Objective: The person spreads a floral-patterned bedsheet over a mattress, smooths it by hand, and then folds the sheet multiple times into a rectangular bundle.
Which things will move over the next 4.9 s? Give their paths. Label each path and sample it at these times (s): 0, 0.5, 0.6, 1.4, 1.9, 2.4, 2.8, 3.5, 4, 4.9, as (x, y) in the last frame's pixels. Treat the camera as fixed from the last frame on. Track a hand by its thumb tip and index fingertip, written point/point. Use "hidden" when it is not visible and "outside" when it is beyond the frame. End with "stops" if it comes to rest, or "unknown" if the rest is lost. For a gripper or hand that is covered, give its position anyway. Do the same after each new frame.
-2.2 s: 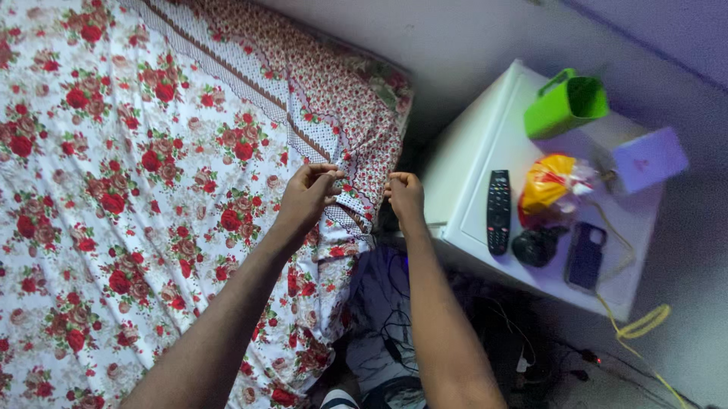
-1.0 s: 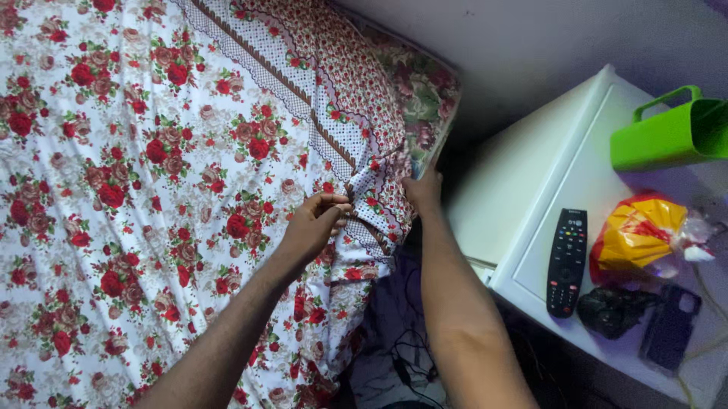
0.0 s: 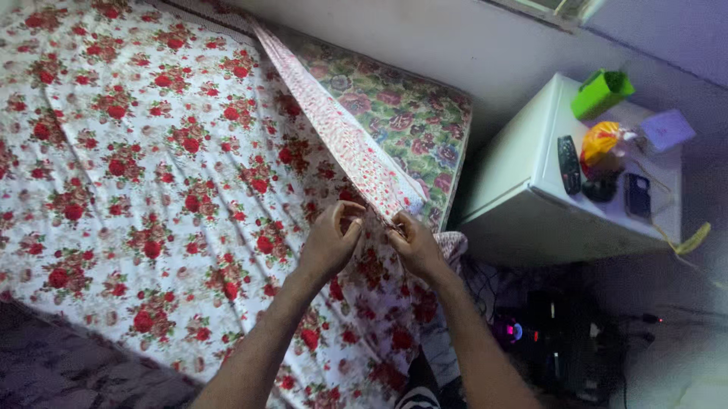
white bedsheet with red floral pattern: (188, 193) (178, 241) (189, 235) (223, 317) (235, 340) (217, 319) (230, 309) (260, 298) (255, 291) (226, 293)
left hand: (358, 221)/(357, 212) (342, 266)/(349, 251) (342, 267)/(339, 249) (342, 365)/(333, 350) (351, 380)/(346, 383) (325, 393)/(318, 381) (305, 386)/(295, 371) outside/(360, 405) outside outside
right hand: (391, 234)/(395, 233) (398, 314)/(404, 300) (415, 328)/(418, 306) (486, 383)/(487, 375) outside/(558, 393) outside outside outside outside outside

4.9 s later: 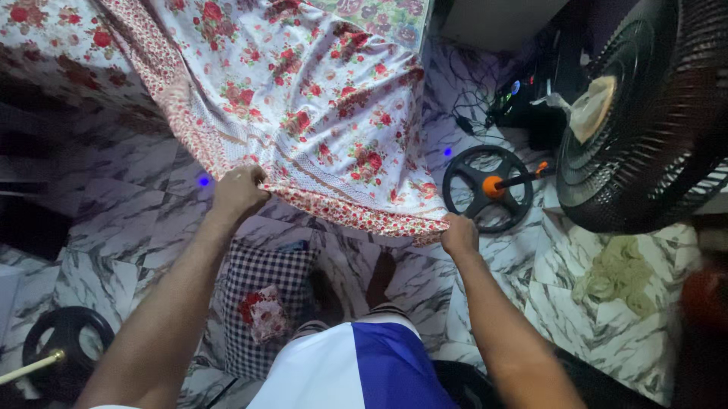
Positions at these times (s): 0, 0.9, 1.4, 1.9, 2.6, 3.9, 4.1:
white bedsheet with red floral pattern: (250, 97) (191, 9) (191, 9) (191, 9) outside outside outside
left hand: (266, 191)/(262, 177) (254, 149)/(260, 139) (237, 94)/(246, 84) outside outside outside outside
right hand: (447, 227)/(443, 221) (419, 193)/(419, 186) (428, 132)/(425, 127) (463, 72)/(460, 65) (441, 2)/outside outside outside

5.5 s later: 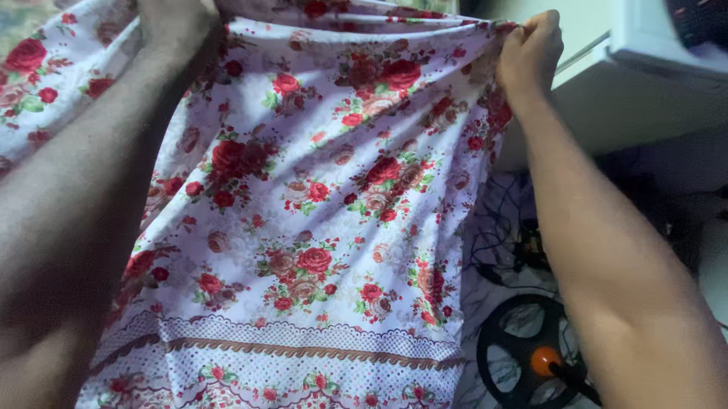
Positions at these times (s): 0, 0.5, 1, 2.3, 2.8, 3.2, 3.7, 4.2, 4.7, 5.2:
white bedsheet with red floral pattern: (284, 193) (283, 187) (283, 204) (246, 297) (264, 321) (267, 315) (274, 327) (273, 346) (317, 377) (316, 358)
left hand: (207, 7)/(212, 35) (208, 12)/(204, 5) (195, 51)/(194, 42) outside outside outside outside outside outside outside
right hand: (522, 31)/(531, 26) (423, 58)/(455, 28) (400, 73)/(436, 38) outside/(475, 394) outside outside outside outside outside outside

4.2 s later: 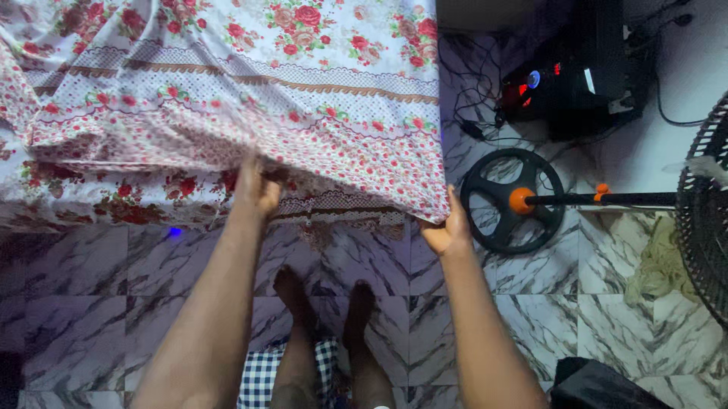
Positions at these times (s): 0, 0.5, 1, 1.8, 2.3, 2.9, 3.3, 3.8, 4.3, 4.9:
white bedsheet with red floral pattern: (227, 97) (258, 100) (268, 134) (265, 132) (270, 159) (206, 105) stops
left hand: (253, 145)/(261, 153) (163, 130)/(200, 101) (191, 215)/(213, 200) (159, 169)/(181, 154) (189, 263)/(193, 263) (220, 242)/(222, 221) outside/(32, 402) outside unknown
right hand: (452, 190)/(434, 183) (528, 183)/(517, 171) (488, 258)/(481, 247) (500, 205)/(500, 200) (473, 239)/(474, 242) (508, 196)/(495, 187) (518, 251)/(491, 232) (329, 316)/(297, 285) outside outside

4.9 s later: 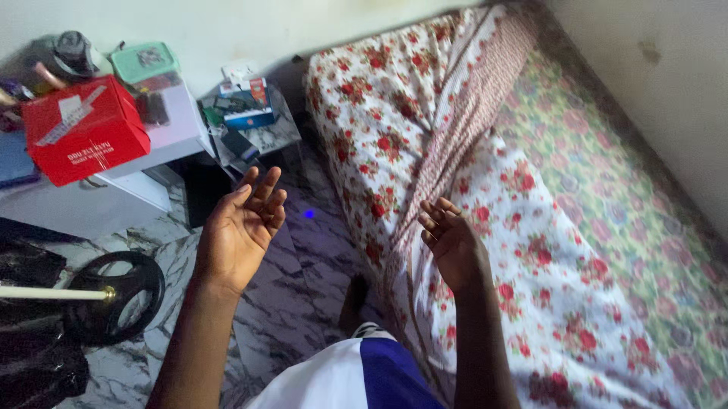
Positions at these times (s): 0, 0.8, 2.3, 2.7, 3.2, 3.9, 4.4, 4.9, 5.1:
white bedsheet with red floral pattern: (461, 193) (461, 193) (461, 193) (461, 193) (403, 144) (427, 117) (436, 127) (444, 128) (448, 98)
left hand: (245, 190)/(256, 174) (270, 70)/(281, 58) (403, 22)/(411, 28) (407, 56)/(410, 62) (404, 71)/(404, 80) (406, 94)/(399, 95) (386, 113)/(378, 103) (374, 120)/(372, 123) (381, 62)/(377, 69)
right hand: (454, 216)/(440, 202) (432, 102)/(421, 95) (440, 107)/(436, 105) (414, 126)/(413, 128) (407, 150)/(413, 153) (397, 118)/(400, 117) (413, 89)/(414, 95) (394, 82)/(398, 75) (387, 70)/(400, 63)

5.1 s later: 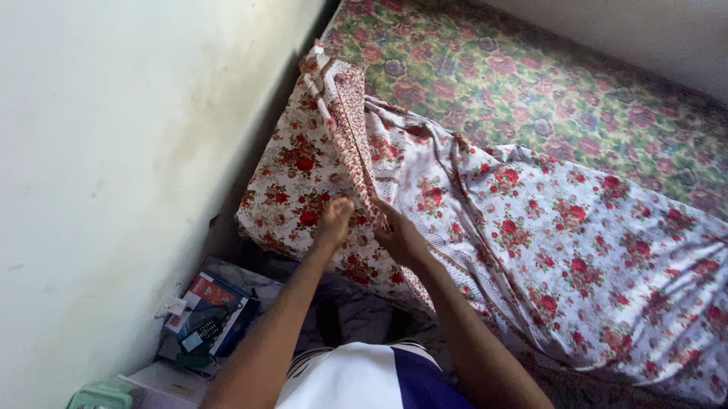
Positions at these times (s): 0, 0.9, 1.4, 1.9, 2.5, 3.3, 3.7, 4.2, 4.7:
white bedsheet with red floral pattern: (472, 222) (426, 214) (501, 234) (445, 246) (354, 205) (337, 186) (333, 193) (339, 184) (344, 192)
left hand: (349, 204)/(346, 203) (329, 179)/(322, 178) (284, 157)/(277, 159) (195, 202)/(186, 197) (153, 166)/(175, 167) (139, 149)/(162, 143) (164, 163)/(171, 166) (138, 138)/(162, 142) (166, 154)/(176, 160)
right hand: (375, 232)/(377, 202) (343, 245)/(351, 215) (371, 249)/(373, 243) (316, 281)/(326, 283) (340, 254)/(342, 251) (338, 271)/(335, 255) (342, 265)/(342, 258) (335, 273)/(335, 263) (318, 280)/(328, 271)

